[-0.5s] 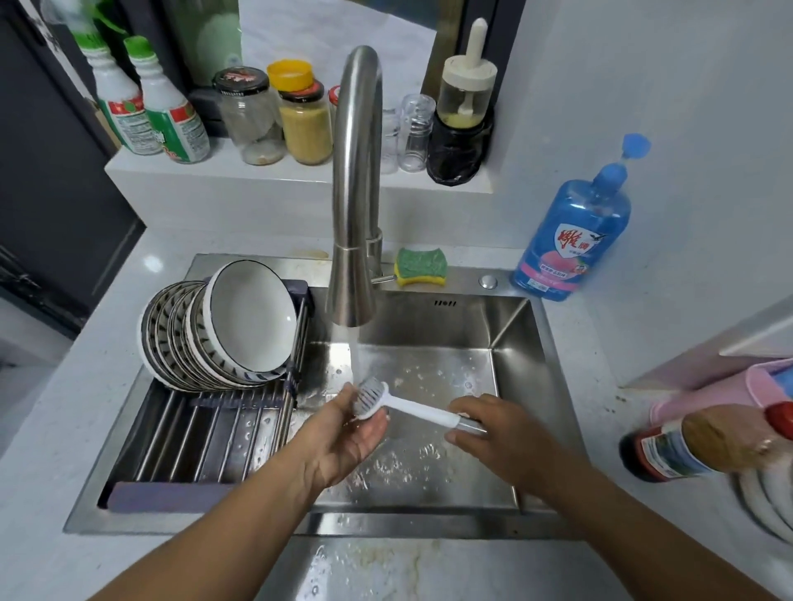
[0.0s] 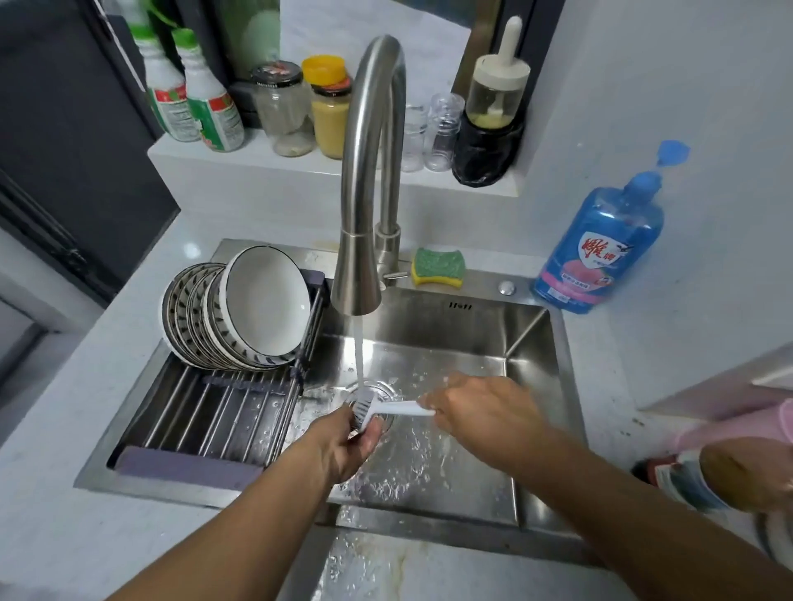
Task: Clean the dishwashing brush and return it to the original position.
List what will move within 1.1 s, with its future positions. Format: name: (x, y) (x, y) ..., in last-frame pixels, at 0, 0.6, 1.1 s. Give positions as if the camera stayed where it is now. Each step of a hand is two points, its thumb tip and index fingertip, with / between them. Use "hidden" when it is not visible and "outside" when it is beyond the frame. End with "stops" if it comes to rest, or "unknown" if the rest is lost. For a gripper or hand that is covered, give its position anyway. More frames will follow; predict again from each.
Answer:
white dishwashing brush: (409, 408) (500, 403) (622, 371)
left hand: (369, 416)/(380, 421) (468, 340)/(478, 352) (509, 374)/(519, 381)
right hand: (437, 410)/(423, 398) (506, 442)/(514, 425) (630, 412)/(627, 405)

